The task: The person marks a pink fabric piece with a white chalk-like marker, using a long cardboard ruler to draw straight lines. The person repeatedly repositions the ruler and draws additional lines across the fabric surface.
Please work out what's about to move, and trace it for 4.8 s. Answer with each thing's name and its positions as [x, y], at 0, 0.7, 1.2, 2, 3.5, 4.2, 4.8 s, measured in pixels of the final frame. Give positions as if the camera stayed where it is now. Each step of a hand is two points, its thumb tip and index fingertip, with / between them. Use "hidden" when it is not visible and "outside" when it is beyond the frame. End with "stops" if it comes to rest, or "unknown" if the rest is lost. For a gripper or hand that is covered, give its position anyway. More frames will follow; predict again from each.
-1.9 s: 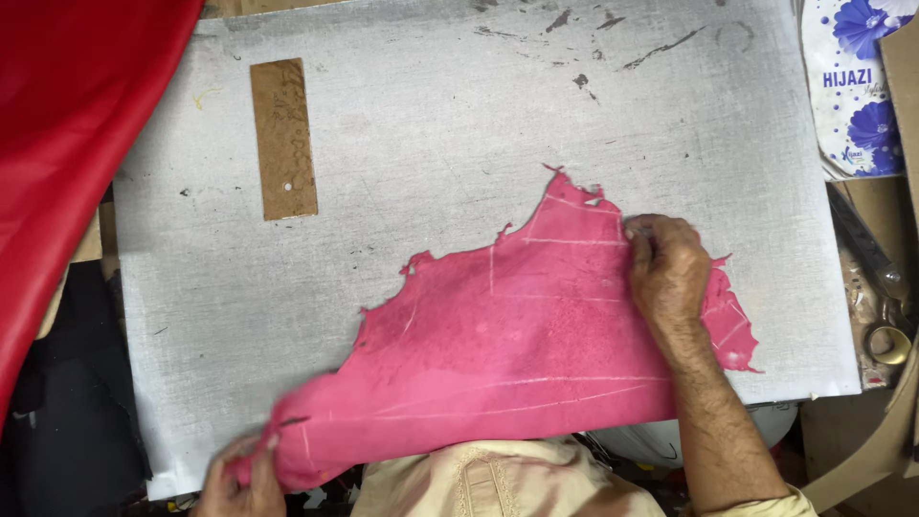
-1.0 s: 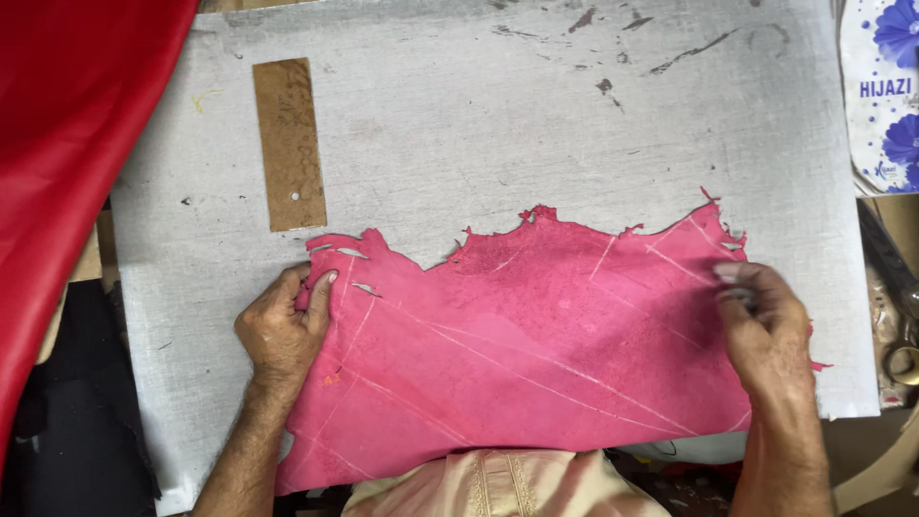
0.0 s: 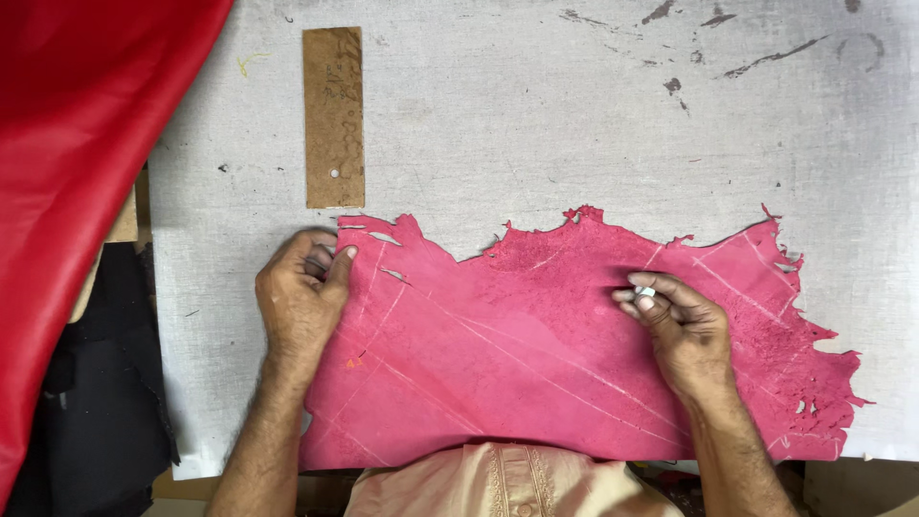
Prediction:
white chalk piece: [645, 292] [510, 268] [487, 255] [542, 225] [491, 309] [454, 303] [602, 336]
left hand: [345, 254]/[331, 246] [516, 322]/[505, 286] [513, 314]/[496, 281] [457, 319]/[390, 220] [457, 331]/[433, 256] [449, 327]/[441, 262] [464, 314]/[452, 268]
right hand: [645, 301]/[640, 279] [527, 275]/[522, 262] [502, 263]/[496, 250] [547, 229]/[552, 219] [496, 316]/[491, 304] [470, 317]/[464, 306] [608, 345]/[613, 339]

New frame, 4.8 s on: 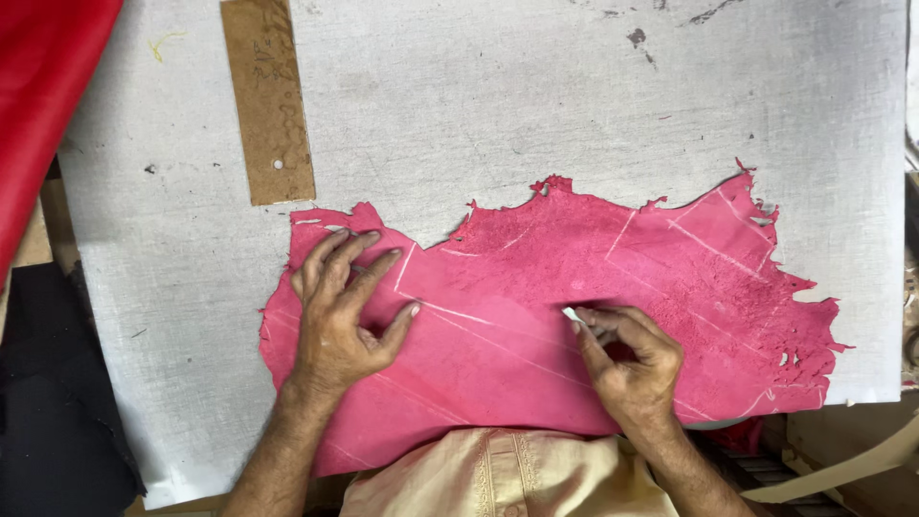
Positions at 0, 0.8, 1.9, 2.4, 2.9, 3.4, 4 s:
pink fabric piece: [543, 319] [543, 319] [543, 319] [555, 326] [515, 316] [497, 325] [500, 332]
white chalk piece: [572, 314] outside [776, 199] [826, 295] [724, 191] [755, 306] [778, 302]
left hand: [418, 308]/[399, 258] [515, 287]/[506, 269] [504, 270]/[485, 237] [421, 257]/[403, 253] [335, 338]/[312, 341] [310, 356]/[292, 362] [303, 351]/[286, 362]
right hand: [579, 324]/[583, 317] [918, 179]/outside [791, 208]/[793, 205] [819, 300]/[841, 299] [720, 195]/[736, 186] [756, 308]/[773, 301] [772, 303]/[791, 296]

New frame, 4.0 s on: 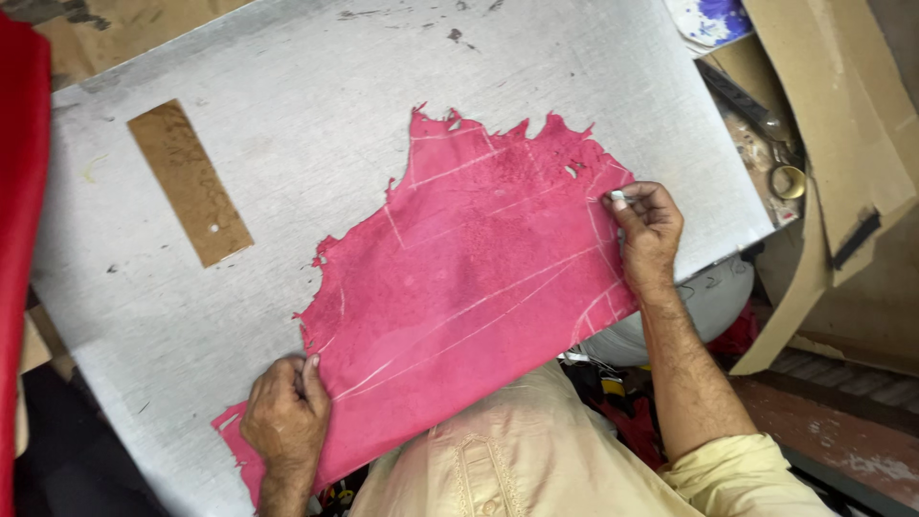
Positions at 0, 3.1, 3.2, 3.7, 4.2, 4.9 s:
long cardboard ruler: [818, 144] outside outside [610, 222] [583, 224] [559, 197]
right hand: [616, 199]/[621, 189] outside outside [710, 229]/[703, 225] [653, 215]/[648, 208] [614, 206]/[607, 190]

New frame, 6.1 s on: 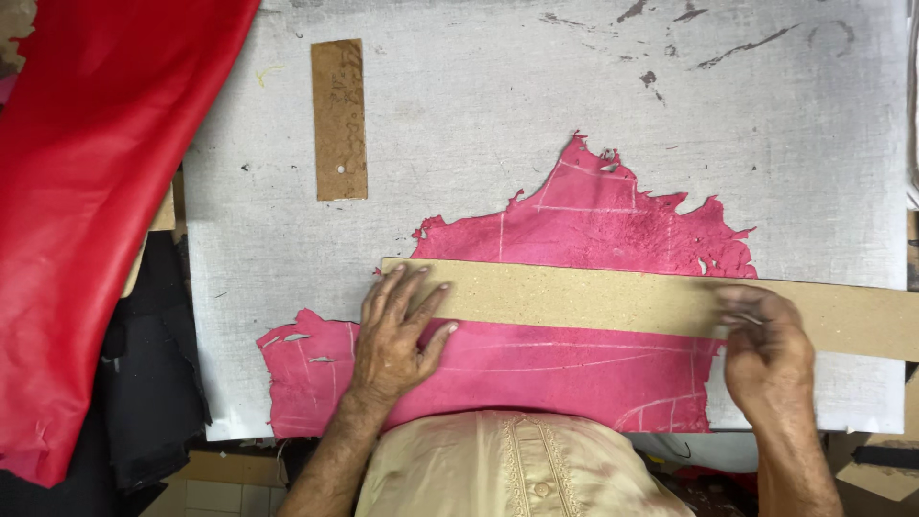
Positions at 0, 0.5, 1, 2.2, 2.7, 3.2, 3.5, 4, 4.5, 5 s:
white chalk piece: hidden [686, 316] [674, 306] [434, 250] [470, 257] [628, 268] [690, 274] [778, 263] [838, 234] outside
long cardboard ruler: [668, 304] [640, 301] [640, 301] [640, 301] [640, 301] [640, 301] [640, 301] [640, 301] [670, 289] [729, 150]
left hand: [452, 326]/[442, 287] [468, 330]/[459, 293] [464, 325]/[455, 287] [455, 318]/[443, 284] [460, 318]/[449, 282] [465, 318]/[455, 284] [468, 321]/[456, 287] [473, 328]/[439, 270] [467, 324]/[391, 283] [472, 326]/[435, 281]
right hand: [735, 331]/[722, 304] [711, 336]/[708, 312] [671, 311]/[668, 304] [444, 253]/[435, 241] [501, 266]/[478, 251] [657, 271]/[636, 263] [718, 278]/[699, 267] [784, 270]/[786, 262] [855, 230]/[866, 228] outside

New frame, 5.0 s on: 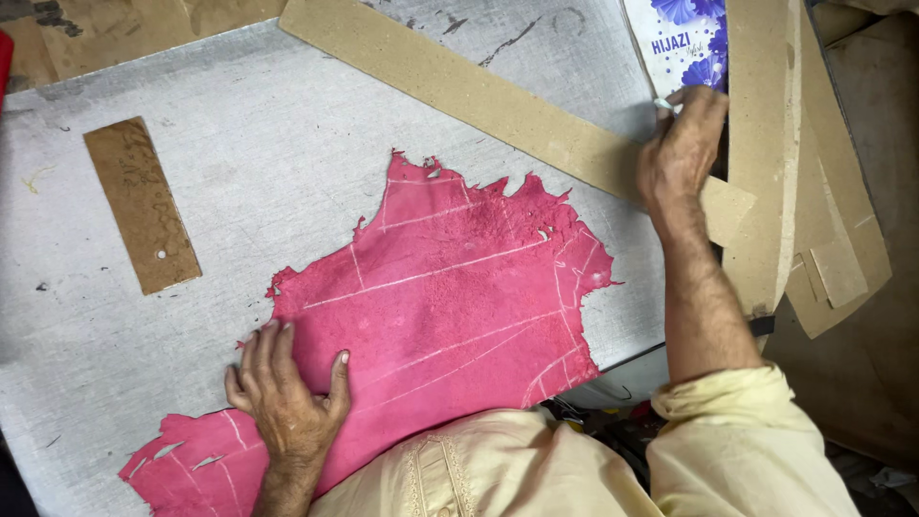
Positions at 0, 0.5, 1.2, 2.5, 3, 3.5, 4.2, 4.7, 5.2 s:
white chalk piece: [663, 105] [558, 246] [557, 248] [567, 310] [562, 274] [554, 244] [589, 227] [581, 233] [577, 244]
left hand: [350, 353]/[291, 322] [537, 293]/[557, 193] [544, 301]/[584, 202] [540, 304]/[582, 202] [540, 305]/[582, 196] [539, 297]/[578, 189] [466, 226]/[451, 175] [233, 413]/[190, 399] [257, 410]/[238, 409]
right hand: [670, 105]/[668, 96] [564, 248]/[565, 244] [567, 254]/[566, 254] [573, 316]/[577, 315] [565, 285]/[570, 286] [555, 257]/[560, 260] [591, 233]/[600, 231] [582, 236]/[590, 232] [578, 245]/[579, 229]

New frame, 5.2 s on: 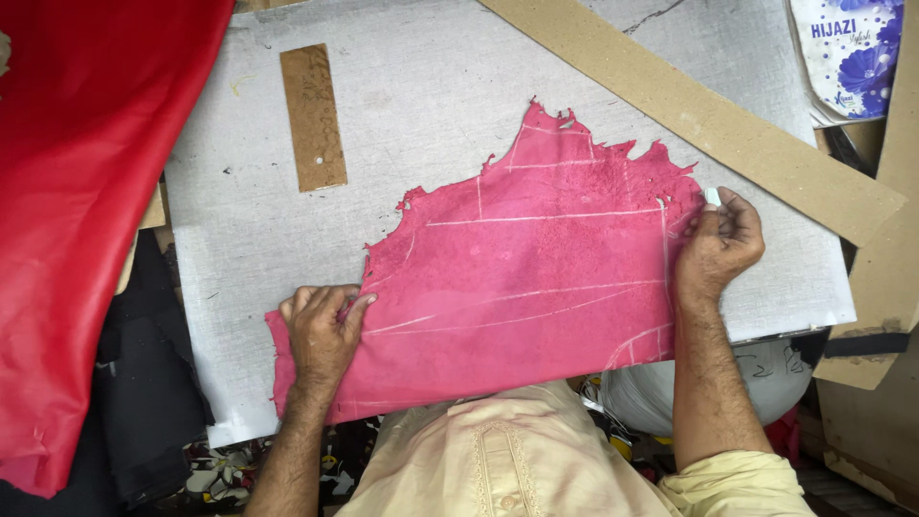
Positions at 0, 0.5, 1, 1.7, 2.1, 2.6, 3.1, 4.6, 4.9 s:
white chalk piece: [712, 197] [698, 196] [685, 190] [425, 207] [411, 202] [398, 202] [409, 191] [400, 171] [408, 172]
left hand: [373, 300]/[358, 295] [355, 296]/[352, 287] [380, 239]/[370, 211] [380, 224]/[383, 209] [376, 219]/[380, 202] [375, 216]/[378, 195] [374, 214]/[379, 192] [381, 212]/[390, 173] [380, 212]/[390, 172]
right hand: [714, 198]/[718, 181] [700, 193]/[704, 176] [687, 185]/[689, 175] [436, 214]/[435, 208] [427, 203]/[421, 196] [419, 203]/[406, 197] [415, 196]/[414, 191] [406, 181]/[409, 177] [415, 181]/[419, 177]

